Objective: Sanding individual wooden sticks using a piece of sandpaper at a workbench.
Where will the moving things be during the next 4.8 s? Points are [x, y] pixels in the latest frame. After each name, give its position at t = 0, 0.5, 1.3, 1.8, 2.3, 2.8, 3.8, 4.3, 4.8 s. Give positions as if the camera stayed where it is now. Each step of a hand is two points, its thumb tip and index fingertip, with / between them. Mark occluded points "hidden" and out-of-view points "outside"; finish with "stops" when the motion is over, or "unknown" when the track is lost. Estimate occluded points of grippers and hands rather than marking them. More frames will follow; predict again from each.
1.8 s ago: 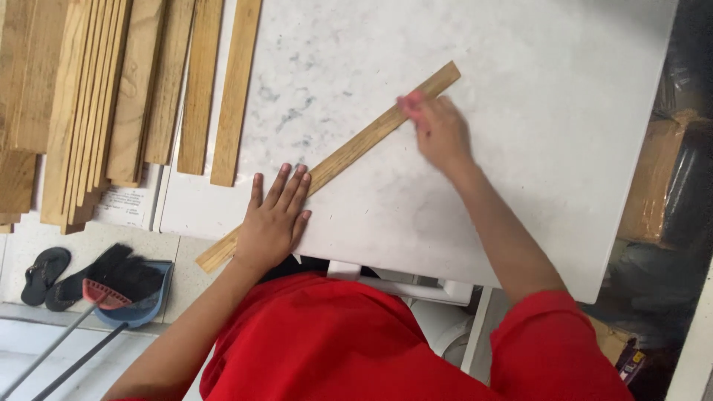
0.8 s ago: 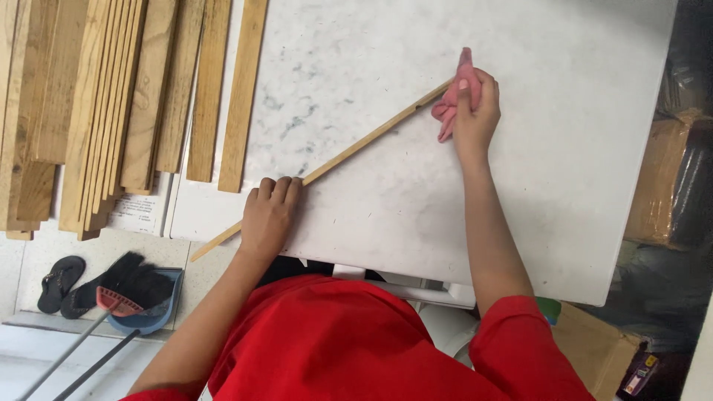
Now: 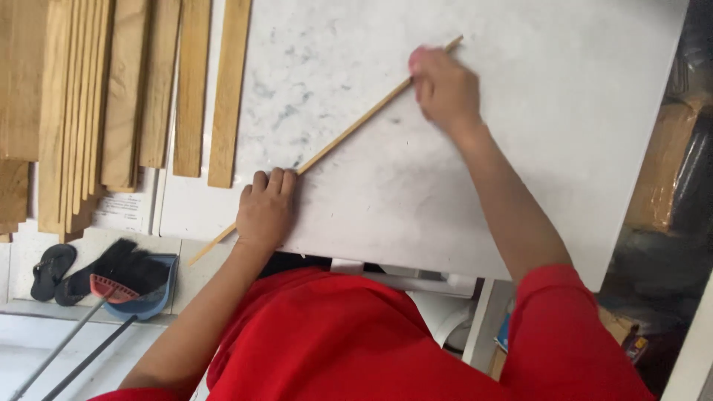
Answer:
pink cloth: [420, 61] [415, 71] [424, 57] [427, 52] [423, 60] [449, 22] [273, 188] [282, 174] [238, 220]
single wooden stick: [328, 149] [332, 152] [337, 147] [336, 146] [336, 151] [329, 148] [344, 130] [343, 128] [331, 114]
left hand: [286, 189]/[285, 174] [290, 190]/[290, 174] [293, 189]/[292, 174] [296, 185]/[294, 174] [295, 188]/[294, 174] [298, 182]/[293, 172] [252, 244]/[231, 223] [251, 244]/[218, 235] [250, 243]/[217, 235]
right hand: [430, 75]/[415, 72] [423, 80]/[413, 78] [430, 67]/[423, 67] [432, 64]/[422, 64] [431, 62]/[422, 62] [448, 33]/[446, 26] [280, 203]/[273, 188] [289, 194]/[280, 185] [252, 239]/[249, 235]

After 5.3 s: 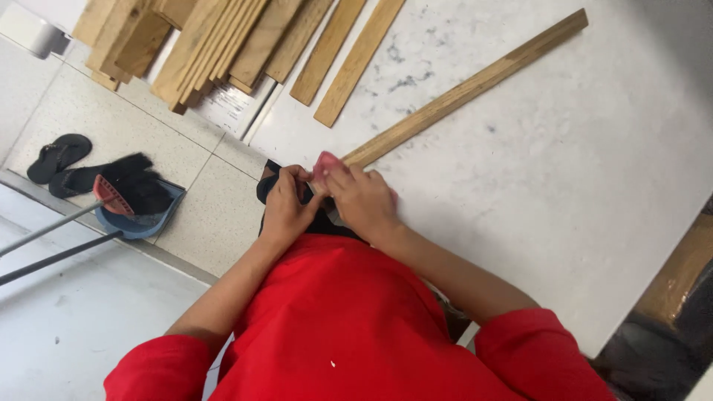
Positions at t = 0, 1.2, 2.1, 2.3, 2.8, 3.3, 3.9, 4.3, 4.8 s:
pink cloth: [326, 168] [360, 194] [411, 141] [333, 170] [365, 159] [405, 147] [366, 165] [346, 175] [368, 166]
single wooden stick: [448, 102] [438, 100] [447, 123] [449, 118] [449, 118] [445, 117] [450, 118] stops
left hand: [323, 192]/[303, 175] [325, 188]/[314, 169] [328, 189]/[312, 173] [329, 196]/[321, 182] [329, 193]/[320, 180] [329, 191]/[321, 175] [331, 192]/[324, 178] stops
right hand: [335, 181]/[330, 173] [355, 177]/[350, 165] [401, 173]/[409, 148] [348, 188]/[337, 178] [377, 172]/[369, 162] [405, 160]/[402, 153] [371, 180]/[368, 172] [360, 189]/[357, 183] [386, 170]/[383, 158]

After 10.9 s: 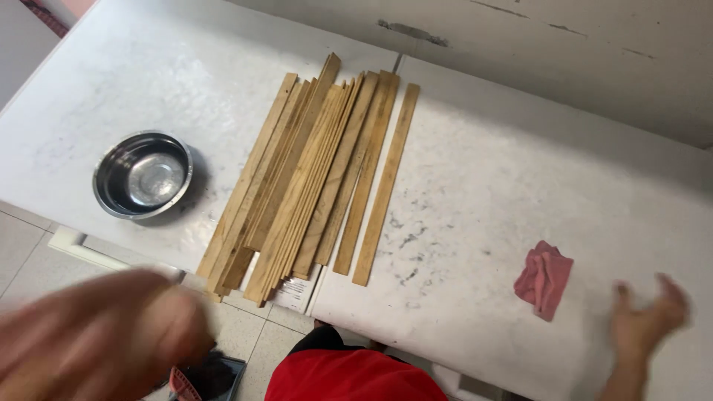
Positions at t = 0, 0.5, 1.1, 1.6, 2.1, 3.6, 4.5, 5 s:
pink cloth: [544, 278] [467, 250] [441, 261] [469, 275] [509, 316] [511, 305] [535, 290] [450, 248]
bunch of three wooden sticks: [299, 195] [306, 186] [292, 203] [326, 151] [425, 196] [485, 249] [475, 243] [473, 235]
left hand: [231, 227]/[192, 234] [316, 225]/[299, 215] [296, 237]/[278, 219] [308, 202]/[308, 189] [417, 238]/[409, 230] [457, 310]/[457, 273] [454, 310]/[436, 269] [436, 315]/[415, 268]
right hand: [594, 283]/[636, 272] [454, 265]/[461, 254] [446, 267]/[451, 259] [489, 275]/[496, 268] [529, 311]/[516, 295] [527, 297]/[516, 292] [558, 281]/[547, 279] [450, 266]/[442, 259]

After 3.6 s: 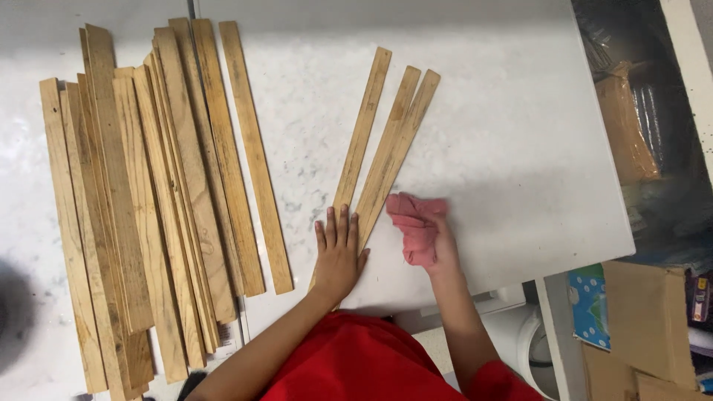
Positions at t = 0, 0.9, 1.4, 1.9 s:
pink cloth: [417, 225] [435, 198] [337, 197] [398, 25]
bunch of three wooden sticks: [375, 178] [364, 174] [356, 170] [341, 160]
left hand: [369, 253]/[356, 217] [366, 255]/[334, 221] [348, 272]/[308, 234] [329, 262]/[293, 229]
right hand: [428, 214]/[417, 212] [451, 185]/[443, 184] [342, 219]/[328, 218] [402, 55]/[387, 29]

